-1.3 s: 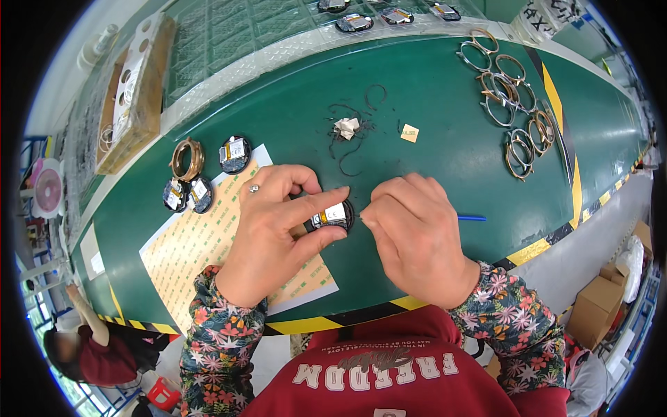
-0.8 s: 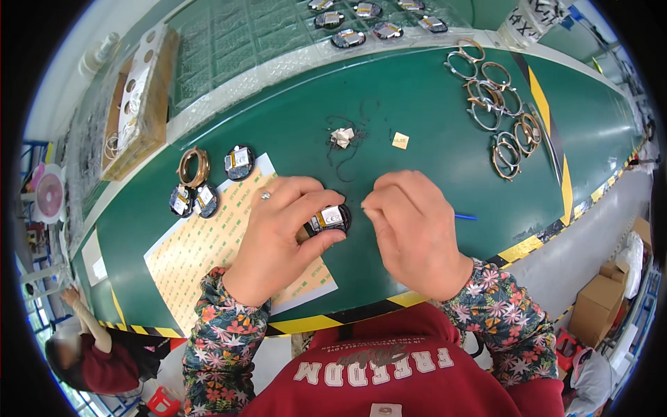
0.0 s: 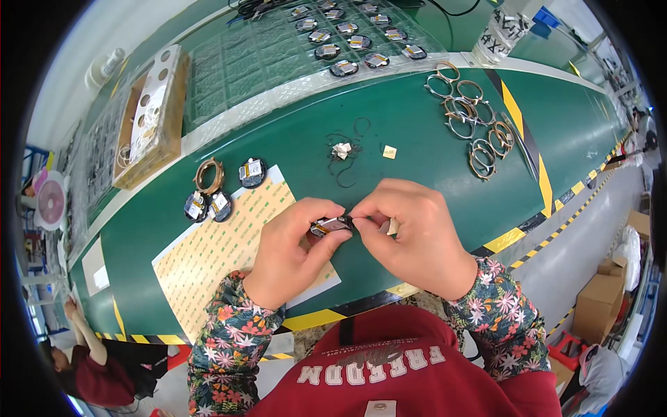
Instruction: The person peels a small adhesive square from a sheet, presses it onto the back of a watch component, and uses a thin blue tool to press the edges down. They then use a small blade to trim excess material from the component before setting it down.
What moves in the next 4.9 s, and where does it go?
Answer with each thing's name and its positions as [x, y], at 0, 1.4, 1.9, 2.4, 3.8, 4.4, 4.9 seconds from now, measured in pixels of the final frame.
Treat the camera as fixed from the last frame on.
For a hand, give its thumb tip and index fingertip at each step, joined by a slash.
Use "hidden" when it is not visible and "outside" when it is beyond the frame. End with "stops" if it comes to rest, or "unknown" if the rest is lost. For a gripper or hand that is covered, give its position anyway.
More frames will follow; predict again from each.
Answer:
round black watch module with white label: [331, 225] [318, 225] [319, 218] stops
small blade with cream wrapped handle: [391, 226] [358, 233] [369, 222] [376, 219] [378, 191] stops
left hand: [346, 239]/[338, 210] [337, 224]/[326, 204] [337, 221]/[316, 201] [340, 226]/[320, 203] [337, 229]/[324, 195] [337, 230]/[328, 193] [342, 232]/[330, 197]
right hand: [367, 222]/[363, 215] [355, 215]/[355, 213] [355, 203]/[355, 199] [355, 208]/[350, 205] [338, 205]/[348, 210] [342, 215]/[342, 209] [343, 216]/[343, 208]

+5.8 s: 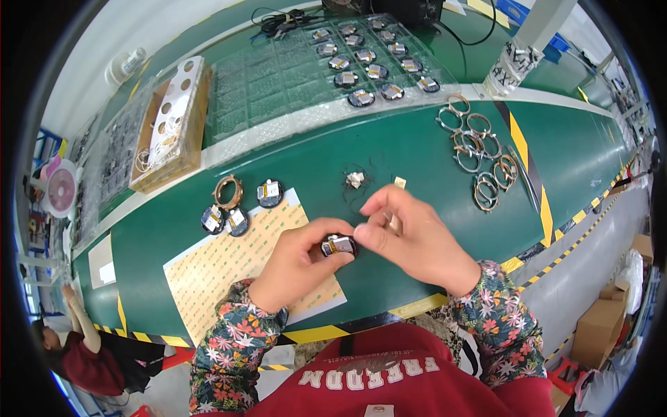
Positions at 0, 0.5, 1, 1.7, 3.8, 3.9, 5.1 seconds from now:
left hand: [354, 259]/[353, 229] [350, 269]/[356, 237] [349, 275]/[353, 237] [350, 275]/[352, 238] stops
right hand: [362, 228]/[368, 220] [386, 246]/[387, 242] [378, 258]/[375, 249] [378, 260]/[377, 253] stops

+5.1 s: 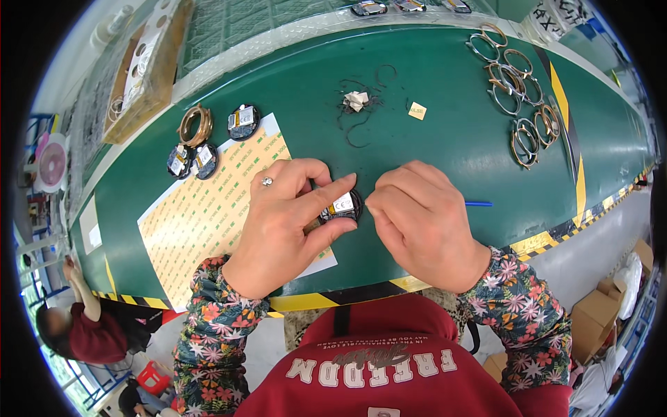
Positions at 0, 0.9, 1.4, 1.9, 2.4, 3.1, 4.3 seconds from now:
round black watch module with white label: [341, 205] [341, 207] [340, 207] [340, 208] [338, 208] [324, 211] [313, 210]
left hand: [350, 230]/[355, 183] [347, 233]/[354, 183] [346, 233]/[353, 183] [345, 234]/[352, 184] [346, 230]/[351, 185] [346, 225]/[340, 188] [337, 217]/[324, 186]
right hand: [385, 214]/[383, 206] [386, 217]/[384, 212] [388, 222]/[381, 213] [388, 221]/[381, 212] [385, 206]/[381, 195] [367, 205]/[360, 197] [361, 205]/[356, 197]

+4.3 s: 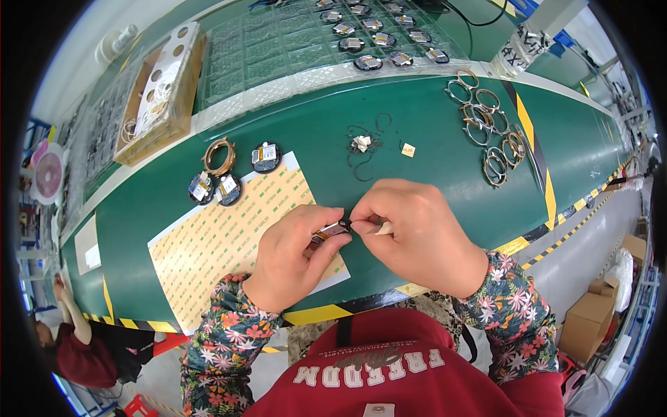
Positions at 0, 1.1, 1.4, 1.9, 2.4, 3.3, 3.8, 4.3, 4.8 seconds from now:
round black watch module with white label: [330, 231] [323, 226] [325, 222] [317, 211] [315, 210] [320, 214] [320, 213] [322, 212] [337, 233]
small blade with cream wrapped handle: [384, 228] [363, 235] [373, 227] [393, 200] [381, 183] [369, 194] [365, 187] [366, 185] [372, 197]
left hand: [348, 238]/[342, 211] [337, 228]/[331, 204] [343, 230]/[332, 199] [335, 226]/[327, 185] [323, 213]/[326, 177] [331, 224]/[331, 193] [330, 220]/[328, 191] [333, 217]/[331, 189] [342, 241]/[347, 217]
right hand: [370, 225]/[366, 219] [361, 215]/[365, 216] [363, 216]/[365, 211] [383, 192]/[385, 189] [374, 176]/[376, 170] [352, 208]/[354, 204] [347, 210]/[349, 208] [348, 209]/[350, 205] [384, 197]/[383, 192]

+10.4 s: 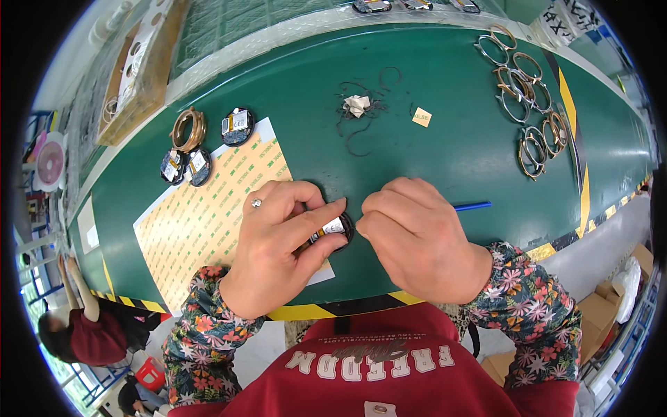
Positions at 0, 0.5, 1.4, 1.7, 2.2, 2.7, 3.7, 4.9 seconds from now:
round black watch module with white label: [332, 229] [331, 229] [318, 231] [312, 228] [316, 223] [322, 221] [331, 231] [330, 225]
small blade with cream wrapped handle: hidden hidden [381, 222] [362, 227] [373, 230] [378, 229] [372, 195] [375, 198]
left hand: [334, 245]/[343, 209] [332, 243]/[342, 207] [336, 240]/[324, 223] [325, 243]/[316, 220] [324, 237]/[319, 217] [328, 234]/[331, 216] [343, 232]/[352, 208] [340, 230]/[350, 202]
right hand: [384, 242]/[375, 231] [386, 240]/[375, 233] [381, 223]/[376, 211] [352, 234]/[349, 225] [353, 233]/[350, 228] [356, 229]/[359, 226] [357, 219]/[367, 226] [352, 221]/[362, 223]

